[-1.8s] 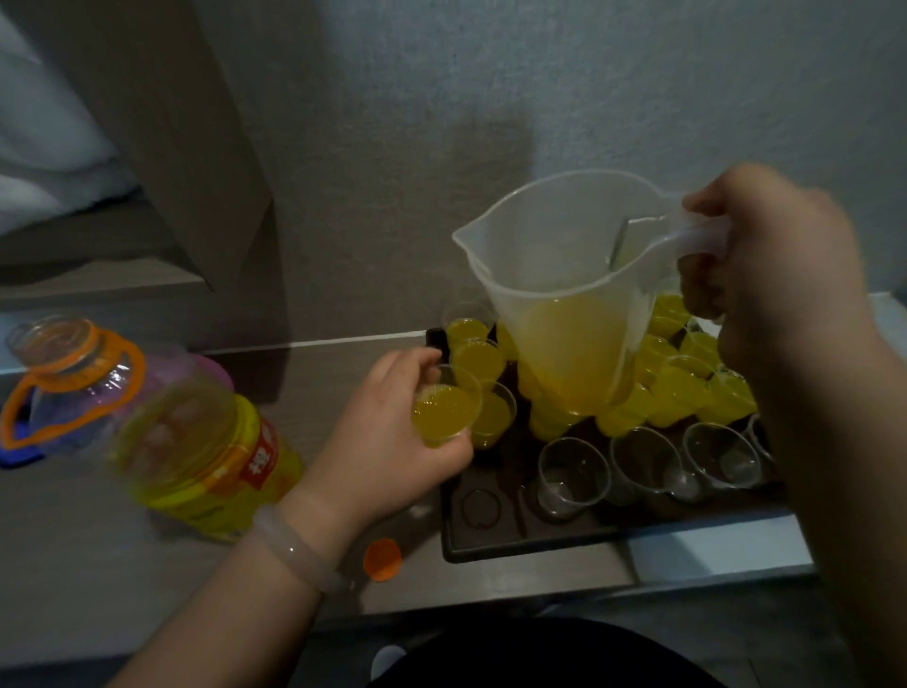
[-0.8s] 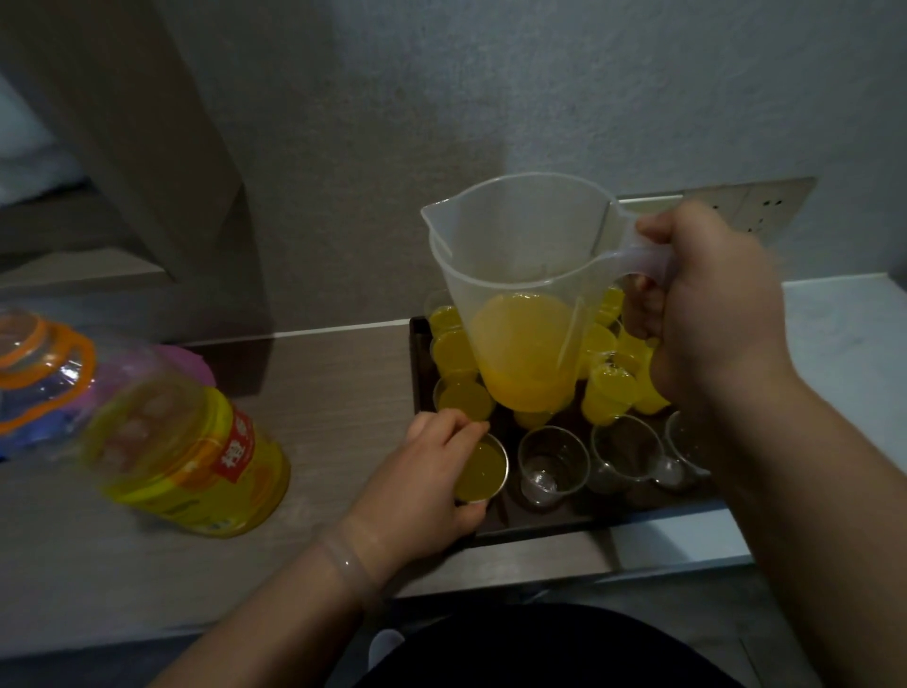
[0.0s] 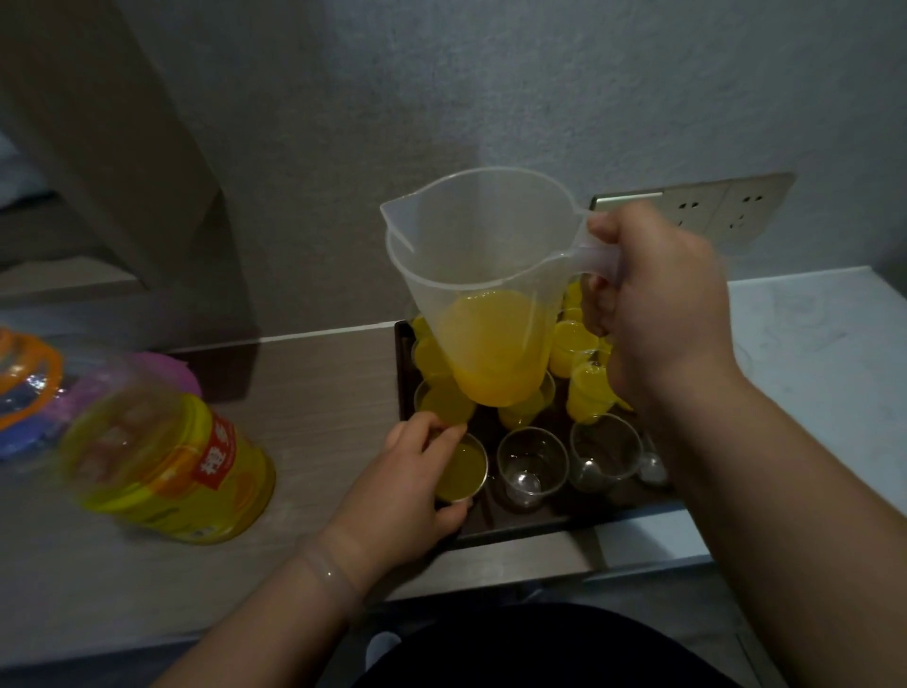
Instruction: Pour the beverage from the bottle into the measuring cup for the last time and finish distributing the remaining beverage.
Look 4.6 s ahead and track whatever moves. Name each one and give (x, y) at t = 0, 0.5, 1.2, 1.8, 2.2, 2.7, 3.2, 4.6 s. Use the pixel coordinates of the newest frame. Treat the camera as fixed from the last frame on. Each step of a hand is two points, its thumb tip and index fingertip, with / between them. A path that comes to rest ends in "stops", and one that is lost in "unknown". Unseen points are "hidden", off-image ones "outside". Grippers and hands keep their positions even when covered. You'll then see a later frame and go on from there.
clear plastic measuring jug: (486, 284) (515, 311) (540, 370) (531, 518) (526, 584) (569, 601) (599, 605) (643, 609)
left hand: (481, 492)/(478, 405) (486, 484)/(475, 417) (425, 443)/(425, 391) (420, 517)/(423, 432) (424, 560)/(446, 466) (459, 562)/(456, 472) (501, 579)/(496, 498) (504, 541)/(517, 518)
right hand: (596, 218)/(589, 258) (615, 239)/(641, 313) (674, 325)/(677, 415) (644, 494)/(625, 568) (612, 540)/(615, 627) (639, 550)/(645, 623) (654, 522)/(663, 598) (632, 454)/(657, 526)

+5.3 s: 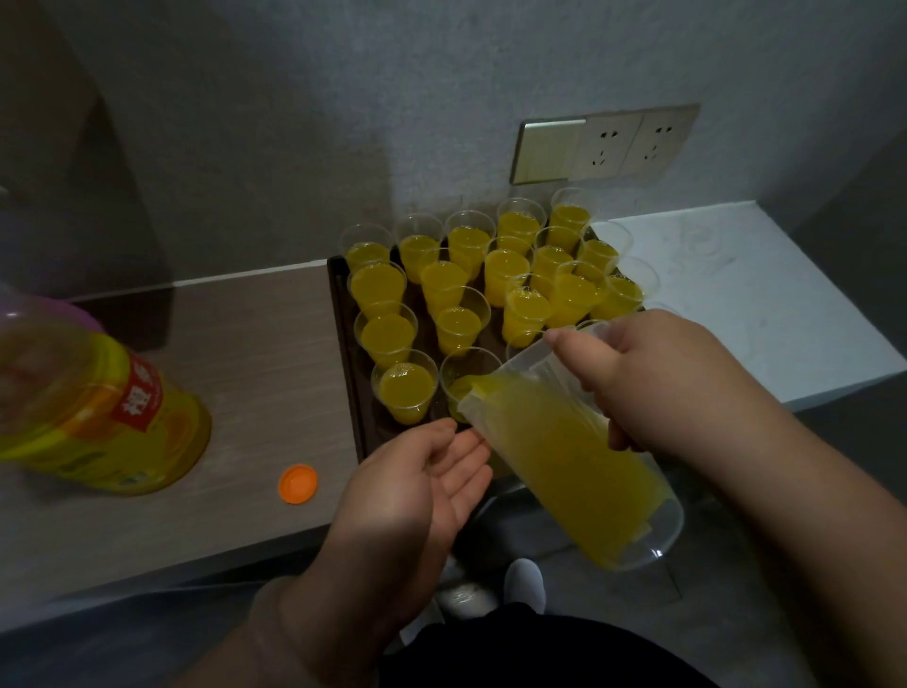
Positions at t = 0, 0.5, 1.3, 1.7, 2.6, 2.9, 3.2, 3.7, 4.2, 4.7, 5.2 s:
clear plastic measuring jug: (570, 451) (575, 448) (567, 438) (564, 437) (664, 402) (666, 400) (669, 399) (672, 400) (672, 400) (677, 400) (671, 384)
left hand: (450, 434)/(465, 418) (455, 430)/(468, 416) (450, 423)/(464, 410) (448, 418)/(465, 402) (532, 398)/(538, 386) (535, 397)/(539, 387) (537, 398)/(541, 385) (541, 397)/(546, 387) (538, 398)/(543, 387) (544, 397)/(546, 387) (550, 390)/(552, 374)
right hand: (558, 324)/(583, 395) (557, 313)/(585, 386) (546, 306)/(580, 377) (568, 326)/(595, 394) (641, 279)/(664, 330) (649, 273)/(664, 304) (638, 271)/(669, 339) (636, 267)/(669, 335) (633, 270)/(669, 335) (636, 271)/(674, 337) (674, 283)/(701, 345)

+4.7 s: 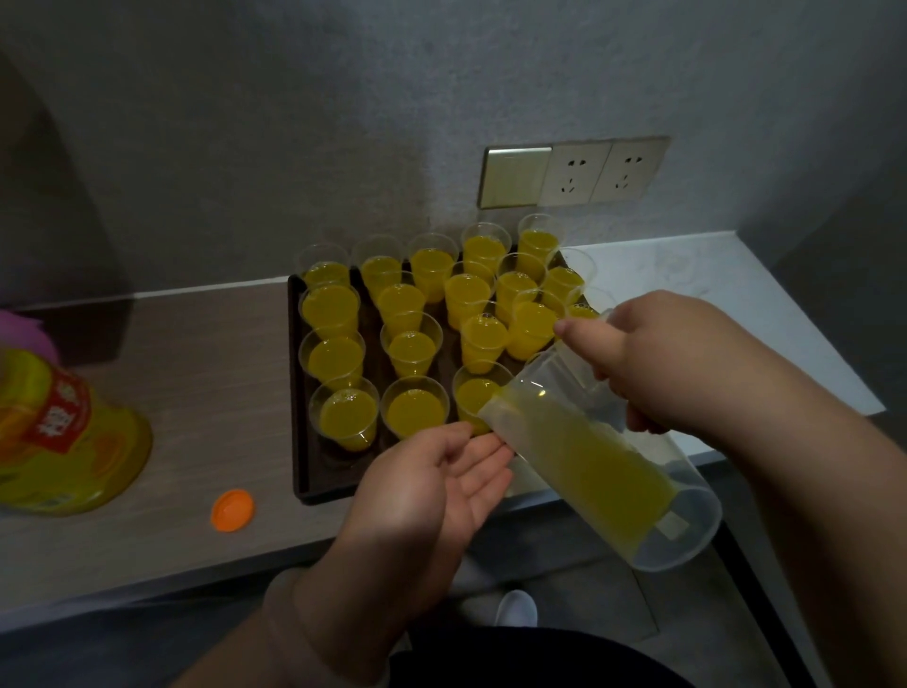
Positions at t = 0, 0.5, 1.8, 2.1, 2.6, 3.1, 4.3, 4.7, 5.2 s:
clear plastic measuring jug: (598, 451) (592, 433) (694, 408) (697, 407) (702, 408) (700, 401) (755, 392) (755, 385) (767, 379)
left hand: (467, 438)/(480, 425) (474, 431)/(486, 412) (555, 415)/(564, 405) (556, 414)/(566, 406) (559, 418)/(569, 409) (555, 417)/(565, 410) (615, 389)/(620, 382) (604, 380)/(624, 380) (620, 387)/(646, 384)
right hand: (559, 313)/(602, 382) (595, 329)/(629, 392) (642, 282)/(675, 340) (640, 283)/(677, 338) (636, 287)/(683, 339) (628, 286)/(679, 335) (747, 289)/(771, 346) (712, 265)/(740, 319) (700, 264)/(738, 313)

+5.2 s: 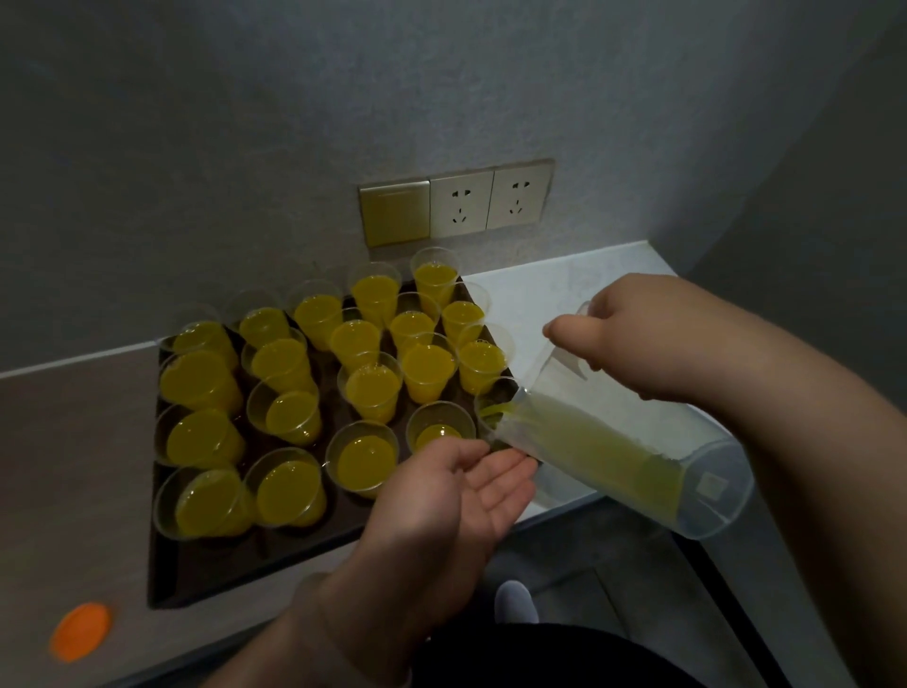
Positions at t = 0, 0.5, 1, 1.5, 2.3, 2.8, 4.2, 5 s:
clear plastic measuring jug: (624, 436) (635, 418) (630, 402) (616, 392) (601, 387) (598, 391) (431, 327) (194, 266)
left hand: (485, 450)/(513, 444) (499, 444)/(528, 437) (499, 442)/(520, 434) (497, 441)/(528, 435) (489, 441)/(521, 437) (475, 445)/(508, 431) (340, 386)/(373, 355) (103, 357)/(117, 309)
right hand: (546, 313)/(592, 361) (546, 307)/(598, 348) (528, 308)/(586, 333) (515, 299)/(573, 314) (497, 299)/(555, 320) (499, 300)/(554, 320) (447, 258)/(495, 301) (250, 257)/(286, 294)

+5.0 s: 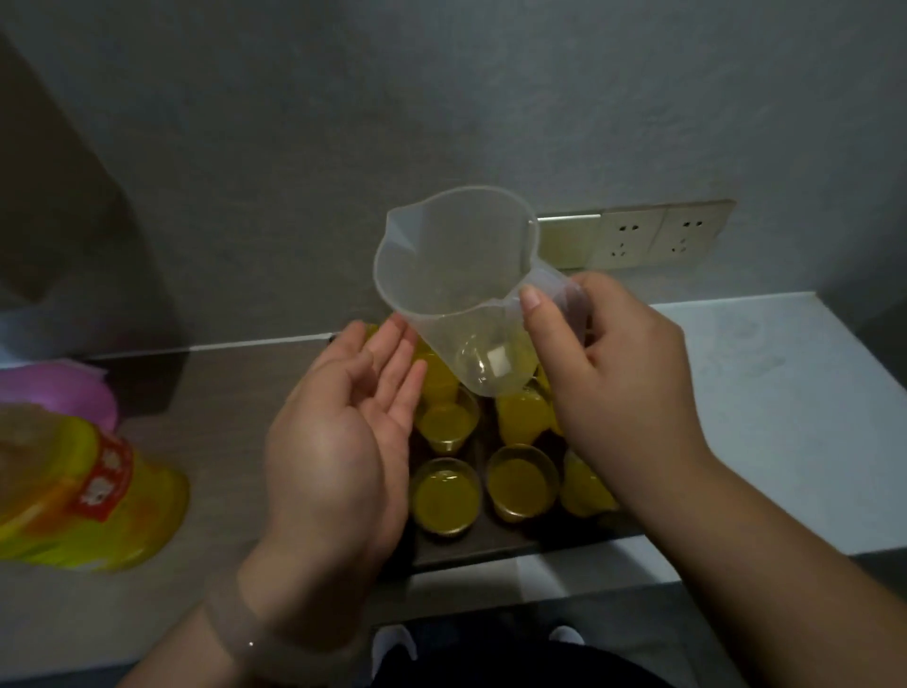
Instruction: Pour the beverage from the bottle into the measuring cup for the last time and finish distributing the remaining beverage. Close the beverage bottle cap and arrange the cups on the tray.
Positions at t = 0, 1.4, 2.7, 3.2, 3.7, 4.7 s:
clear plastic measuring jug: (471, 291) (219, 356) (189, 358) (189, 358) (189, 358) hidden
orange bottle cap: (256, 586) (256, 586) (256, 586) (202, 536) (131, 470) outside
left hand: (371, 359)/(367, 315) (183, 408)/(185, 379) (129, 511)/(176, 443) (79, 549)/(134, 485) outside outside
right hand: (532, 289)/(537, 323) (276, 332)/(287, 359) (216, 505)/(219, 478) (213, 610)/(221, 576) (56, 501)/(83, 463) outside

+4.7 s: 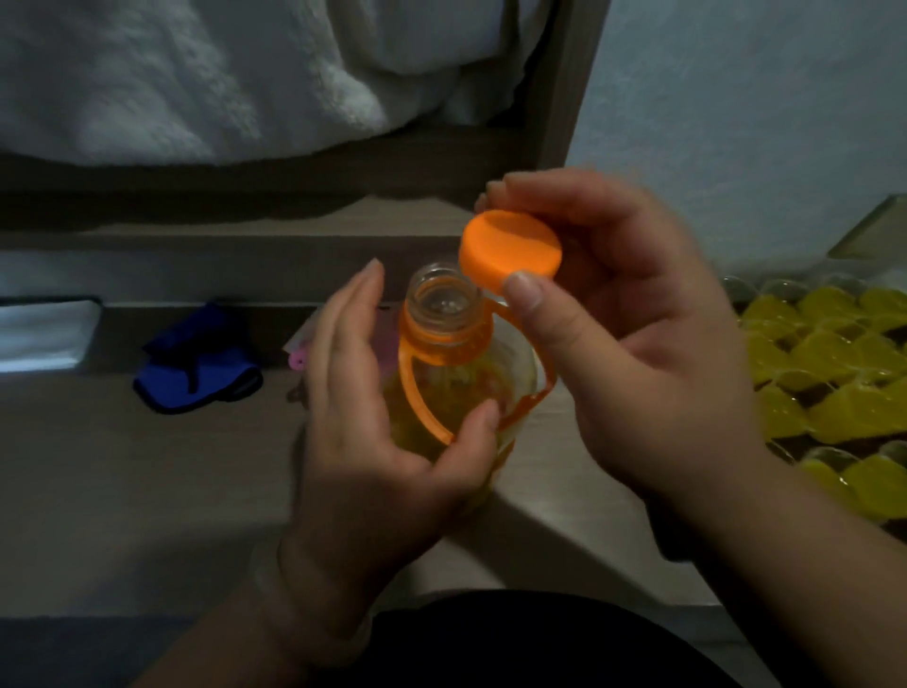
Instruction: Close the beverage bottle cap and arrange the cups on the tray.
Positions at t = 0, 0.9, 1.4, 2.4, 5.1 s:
orange bottle cap: (510, 251) (436, 284) (436, 276) (428, 262) hidden
left hand: (478, 396)/(372, 279) (493, 460)/(390, 318) (493, 453)/(397, 315) (474, 429)/(383, 307) unknown
right hand: (501, 284)/(510, 194) (427, 307)/(418, 221) (364, 311)/(442, 244) (410, 276)/(403, 231) unknown

